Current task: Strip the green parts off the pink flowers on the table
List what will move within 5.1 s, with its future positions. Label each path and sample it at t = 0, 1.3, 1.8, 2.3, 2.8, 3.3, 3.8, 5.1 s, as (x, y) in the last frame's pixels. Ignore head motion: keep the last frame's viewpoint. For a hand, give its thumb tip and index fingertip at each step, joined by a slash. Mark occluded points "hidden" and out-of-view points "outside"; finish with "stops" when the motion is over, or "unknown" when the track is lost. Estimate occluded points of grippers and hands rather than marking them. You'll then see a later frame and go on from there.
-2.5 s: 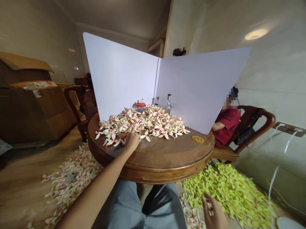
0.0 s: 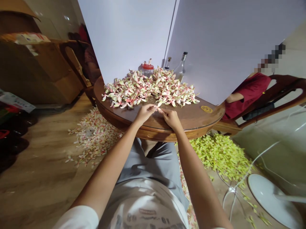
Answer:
pink and white flower sprig: (158, 109) (157, 110) (157, 110) (158, 109) (159, 110) (158, 111) (150, 104) (161, 113)
left hand: (157, 108)/(157, 107) (159, 111)/(159, 110) (158, 111)/(158, 109) (158, 111)/(158, 114) (158, 112)/(158, 115) (160, 112)/(160, 113) (150, 107)/(150, 112) (160, 113)/(161, 111)
right hand: (161, 111)/(159, 114) (160, 112)/(161, 115) (161, 112)/(161, 115) (161, 112)/(162, 111) (160, 113)/(161, 113) (160, 113)/(160, 113) (174, 105)/(174, 110) (161, 112)/(162, 115)

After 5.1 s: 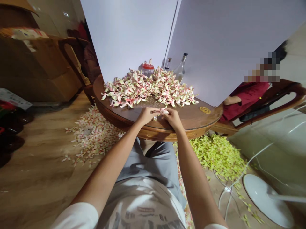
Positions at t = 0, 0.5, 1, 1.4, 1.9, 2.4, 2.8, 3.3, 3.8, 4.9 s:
pink and white flower sprig: (161, 113) (161, 112) (147, 104) (159, 110) (160, 114) stops
left hand: (160, 113)/(161, 111) (159, 113)/(161, 112) (147, 105)/(149, 105) (158, 111)/(158, 107) (159, 115)/(160, 115) (159, 114)/(160, 116) (160, 115)/(161, 115) (159, 115)/(161, 117) (158, 116)/(161, 116) (159, 113)/(159, 113)
right hand: (161, 112)/(162, 115) (161, 112)/(161, 113) (169, 109)/(169, 114) (162, 112)/(163, 114) (161, 113)/(162, 113) (161, 113)/(163, 113) (162, 113)/(162, 114) (161, 114)/(163, 114) (161, 113)/(162, 114) (160, 113)/(160, 115)

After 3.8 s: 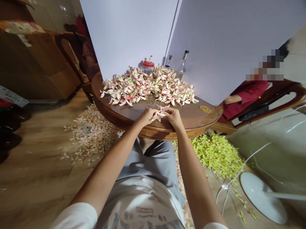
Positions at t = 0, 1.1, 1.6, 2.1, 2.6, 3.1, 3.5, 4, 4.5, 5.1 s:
pink and white flower sprig: (160, 114) (159, 112) (160, 113) (159, 113) (158, 112) (157, 107) (148, 103) (154, 106) (164, 108) (161, 112)
left hand: (158, 115)/(160, 115) (158, 112)/(159, 112) (156, 113)/(160, 113) (158, 112)/(160, 114) (159, 112)/(158, 114) (150, 107)/(150, 108) (147, 105)/(146, 108) (152, 107)/(152, 109) (161, 111)/(161, 102) (159, 112)/(162, 110)
right hand: (161, 112)/(162, 113) (160, 112)/(160, 113) (161, 112)/(160, 114) (161, 112)/(160, 114) (160, 113)/(160, 114) (165, 111)/(165, 113) (173, 108)/(172, 112) (175, 106)/(179, 106) (166, 109)/(162, 108) (161, 112)/(161, 113)

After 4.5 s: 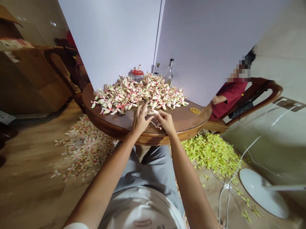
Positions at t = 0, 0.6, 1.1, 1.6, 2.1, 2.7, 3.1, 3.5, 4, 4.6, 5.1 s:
pink and white flower sprig: (154, 114) (152, 117) (151, 117) (150, 116) (147, 114) (146, 113) (138, 111) (146, 112) stops
left hand: (152, 116)/(151, 107) (150, 117)/(153, 116) (151, 118)/(153, 116) (150, 117)/(152, 116) (145, 113)/(147, 114) (145, 112)/(145, 114) (136, 107)/(139, 110) (145, 113)/(147, 110) (147, 114)/(148, 112) stops
right hand: (156, 114)/(153, 113) (152, 117)/(152, 118) (152, 117)/(153, 119) (150, 116)/(151, 119) (151, 117)/(151, 117) (150, 109)/(151, 109) (149, 97)/(147, 97) (146, 110)/(147, 112) (148, 113)/(150, 113) stops

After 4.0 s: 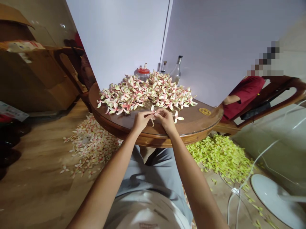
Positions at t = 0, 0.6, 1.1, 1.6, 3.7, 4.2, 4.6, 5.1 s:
right hand: (155, 114)/(157, 113) (155, 115)/(156, 112) (154, 116)/(155, 112) (166, 109)/(165, 107) (166, 108)/(167, 109) (155, 112)/(155, 112) stops

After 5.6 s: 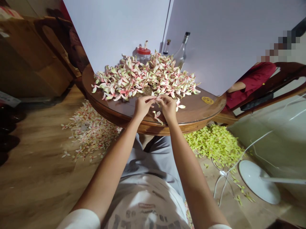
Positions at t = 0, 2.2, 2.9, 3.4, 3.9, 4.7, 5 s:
left hand: (156, 99)/(156, 97) (146, 95)/(148, 95) (158, 102)/(160, 100) (159, 103)/(159, 100) (159, 102)/(160, 101) (148, 92)/(147, 90) (154, 89)/(153, 92)
right hand: (157, 97)/(157, 99) (177, 95)/(174, 93) (160, 100)/(160, 101) (160, 101)/(160, 102) (160, 100)/(162, 101) (181, 99)/(182, 98) (181, 99)/(183, 98)

